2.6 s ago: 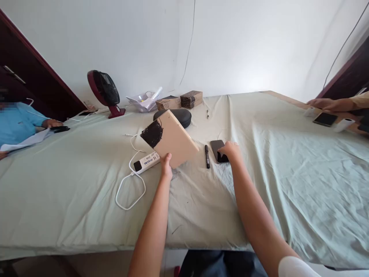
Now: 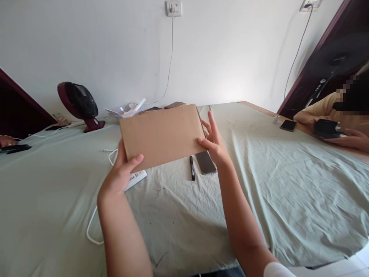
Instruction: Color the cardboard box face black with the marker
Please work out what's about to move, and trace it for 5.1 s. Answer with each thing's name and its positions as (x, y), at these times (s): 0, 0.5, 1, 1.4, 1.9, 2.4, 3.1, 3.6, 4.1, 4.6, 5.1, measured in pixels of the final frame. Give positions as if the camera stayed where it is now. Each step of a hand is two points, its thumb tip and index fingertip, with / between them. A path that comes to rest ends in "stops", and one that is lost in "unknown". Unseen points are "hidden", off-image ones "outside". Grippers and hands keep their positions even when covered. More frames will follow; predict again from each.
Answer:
cardboard box with black-colored corner: (163, 136) (164, 145) (162, 138) (173, 151) (172, 151) (170, 145) (172, 160) (167, 145) (174, 146) (168, 145) (167, 149)
right hand: (196, 138)/(208, 111) (190, 160)/(187, 125) (191, 159)/(199, 113) (190, 174)/(184, 122) (186, 152)/(191, 119) (212, 130)/(206, 108) (204, 154)/(187, 150) (195, 163)/(183, 128) (190, 167)/(183, 129) (183, 167)/(187, 116) (189, 162)/(184, 124)

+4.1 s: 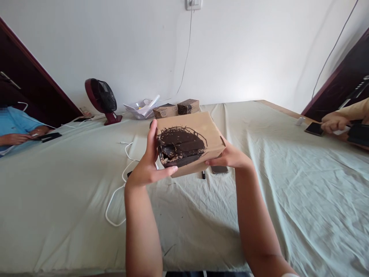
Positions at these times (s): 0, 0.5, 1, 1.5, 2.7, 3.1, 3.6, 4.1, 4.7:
cardboard box with black-colored corner: (189, 143) (183, 142) (182, 146) (172, 146) (173, 154) (174, 153) (172, 159) (171, 162) (171, 164)
black marker pen: (204, 175) (204, 175) (204, 175) (202, 168) (206, 144) (197, 161) (196, 153) (200, 147) (207, 142)
left hand: (178, 171)/(154, 120) (167, 155)/(154, 117) (173, 166)/(150, 117) (171, 151)/(142, 118) (183, 149)/(167, 135) (182, 147)/(158, 124) (183, 148)/(164, 127) (180, 149)/(159, 129) (173, 155)/(161, 133)
right hand: (204, 165)/(198, 126) (197, 164)/(204, 113) (203, 160)/(199, 122) (200, 161)/(200, 158) (192, 136)/(196, 140) (185, 154)/(186, 151) (186, 151)/(186, 152) (188, 145)/(191, 147) (197, 137)/(198, 137)

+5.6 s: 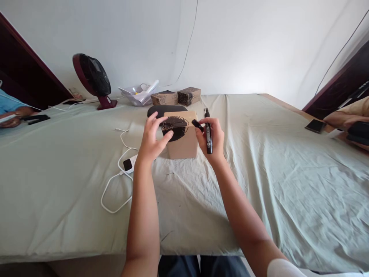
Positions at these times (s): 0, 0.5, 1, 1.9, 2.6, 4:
black marker pen: (208, 134) (217, 140) (210, 142) (225, 137) (199, 148) hidden
black marker cap: (197, 125) (173, 126) (186, 131) (212, 125) hidden hidden
left hand: (171, 132)/(168, 118) (169, 117)/(171, 125) (179, 123)/(180, 134) (175, 136)/(170, 145) (166, 144)/(167, 142) (161, 156)/(162, 155)
right hand: (198, 129)/(200, 125) (204, 128)/(193, 126) (196, 133)/(193, 134) (217, 126)/(216, 128) (197, 153)/(195, 144) (199, 151)/(194, 142)

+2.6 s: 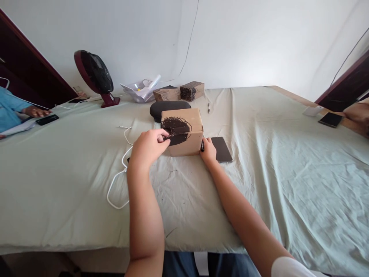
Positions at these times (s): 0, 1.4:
left hand: (168, 141)/(170, 139) (164, 154)/(164, 153)

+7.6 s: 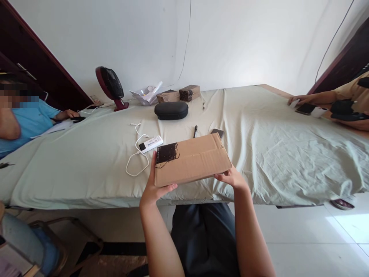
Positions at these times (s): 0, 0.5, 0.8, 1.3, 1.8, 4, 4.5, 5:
cardboard box with black-colored corner: (193, 159) (191, 157) (191, 166) (180, 155) (191, 163) (180, 149) (180, 145) (176, 144)
black marker pen: (195, 132) (195, 132) (195, 132) (195, 132) (195, 132) (200, 126) (199, 128) (201, 140)
black marker cap: (196, 128) (196, 128) (196, 128) (196, 128) (196, 128) (198, 120) (196, 125) hidden
left hand: (177, 182)/(155, 152) (162, 177)/(162, 156) (165, 175)/(160, 153) (161, 158)/(150, 150) (178, 175)/(171, 160) (182, 170)/(163, 155) (182, 168)/(157, 153) (181, 166)/(154, 152)

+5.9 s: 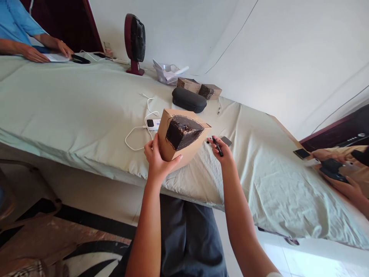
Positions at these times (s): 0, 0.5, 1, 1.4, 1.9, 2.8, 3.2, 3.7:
cardboard box with black-colored corner: (182, 138) (188, 138) (190, 138) (190, 137) (190, 141) (189, 133) (193, 127) (193, 127)
black marker pen: (217, 146) (219, 166) (230, 170) (225, 167) (235, 154) (209, 142) (213, 151) (191, 172)
black marker cap: hidden hidden hidden hidden hidden hidden (211, 143) (180, 149)
left hand: (180, 156)/(158, 134) (193, 157)/(173, 134) (192, 156)/(173, 135) (191, 158)/(170, 135) (186, 160)/(167, 135) (177, 152)/(170, 140) (180, 151)/(176, 151) (178, 143)/(178, 149)
right hand: (216, 142)/(214, 137) (204, 152)/(205, 146) (214, 154)/(217, 158) (212, 155)/(215, 157) (222, 144)/(225, 147) (207, 142)/(208, 141) (209, 146)/(214, 146) (182, 177)/(181, 169)

